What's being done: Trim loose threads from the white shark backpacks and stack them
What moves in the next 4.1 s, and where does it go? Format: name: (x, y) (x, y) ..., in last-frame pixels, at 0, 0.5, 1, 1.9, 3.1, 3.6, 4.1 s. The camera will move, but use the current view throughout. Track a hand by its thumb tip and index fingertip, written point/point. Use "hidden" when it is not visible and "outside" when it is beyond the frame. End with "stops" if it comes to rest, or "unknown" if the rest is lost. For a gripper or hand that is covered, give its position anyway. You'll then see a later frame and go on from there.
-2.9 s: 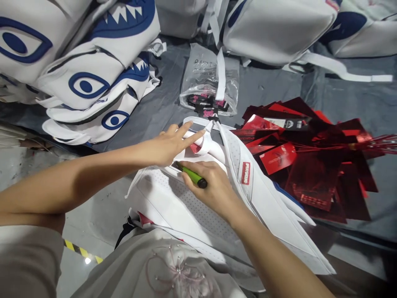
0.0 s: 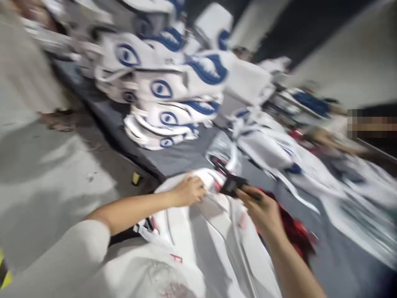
green thread snips: (253, 195) (244, 220) (252, 227) (210, 203) (253, 223) outside (379, 287)
white shark backpack: (208, 236) (219, 233) (223, 227) (213, 228) (216, 234) (296, 212) (379, 101)
black and pink card: (233, 185) (224, 202) (234, 207) hidden hidden hidden hidden
left hand: (204, 201)/(205, 197) (220, 206)/(220, 200) (207, 195)/(206, 187) (192, 192)/(190, 175) (187, 192)/(185, 178) unknown
right hand: (233, 190)/(236, 194) (236, 208)/(229, 207) (248, 210)/(236, 206) (215, 205)/(204, 202) (257, 226)/(246, 215) outside (359, 265)/(350, 257)

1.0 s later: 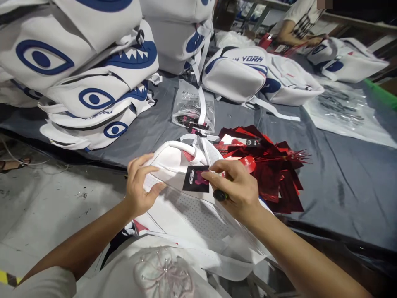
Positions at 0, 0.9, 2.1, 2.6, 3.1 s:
green thread snips: (220, 195) (184, 176) (230, 176) hidden (360, 174)
white shark backpack: (192, 207) (193, 203) (197, 207) (256, 164) outside
left hand: (166, 178)/(164, 168) (159, 176)/(153, 157) (156, 178)/(152, 162) unknown
right hand: (213, 175)/(198, 177) (188, 176)/(179, 177) (234, 178)/(222, 171) unknown

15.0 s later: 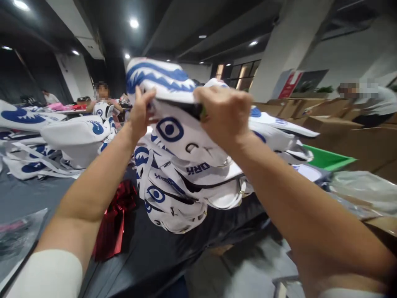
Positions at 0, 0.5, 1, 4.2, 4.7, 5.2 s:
green thread snips: (201, 110) (193, 148) (181, 157) hidden hidden (119, 279)
bunch of red hang tags: (115, 219) (115, 219) (115, 219) outside outside (90, 293)
white shark backpack: (180, 112) (180, 123) (169, 127) hidden (146, 138) (157, 149)
right hand: (205, 106)/(198, 103) (195, 149)/(189, 146) (182, 159)/(171, 149) unknown

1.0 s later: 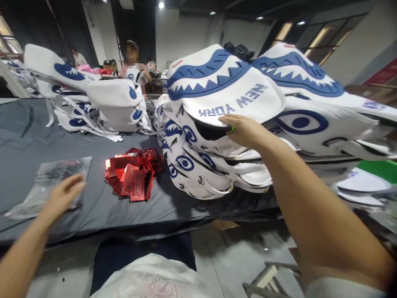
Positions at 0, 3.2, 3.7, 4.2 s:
green thread snips: (230, 129) hidden hidden (167, 210)
bunch of red hang tags: (132, 172) (42, 186) (81, 186) (144, 186)
white shark backpack: (223, 93) hidden (202, 100) (229, 107)
left hand: (89, 179)/(89, 175) (48, 159)/(45, 162) unknown

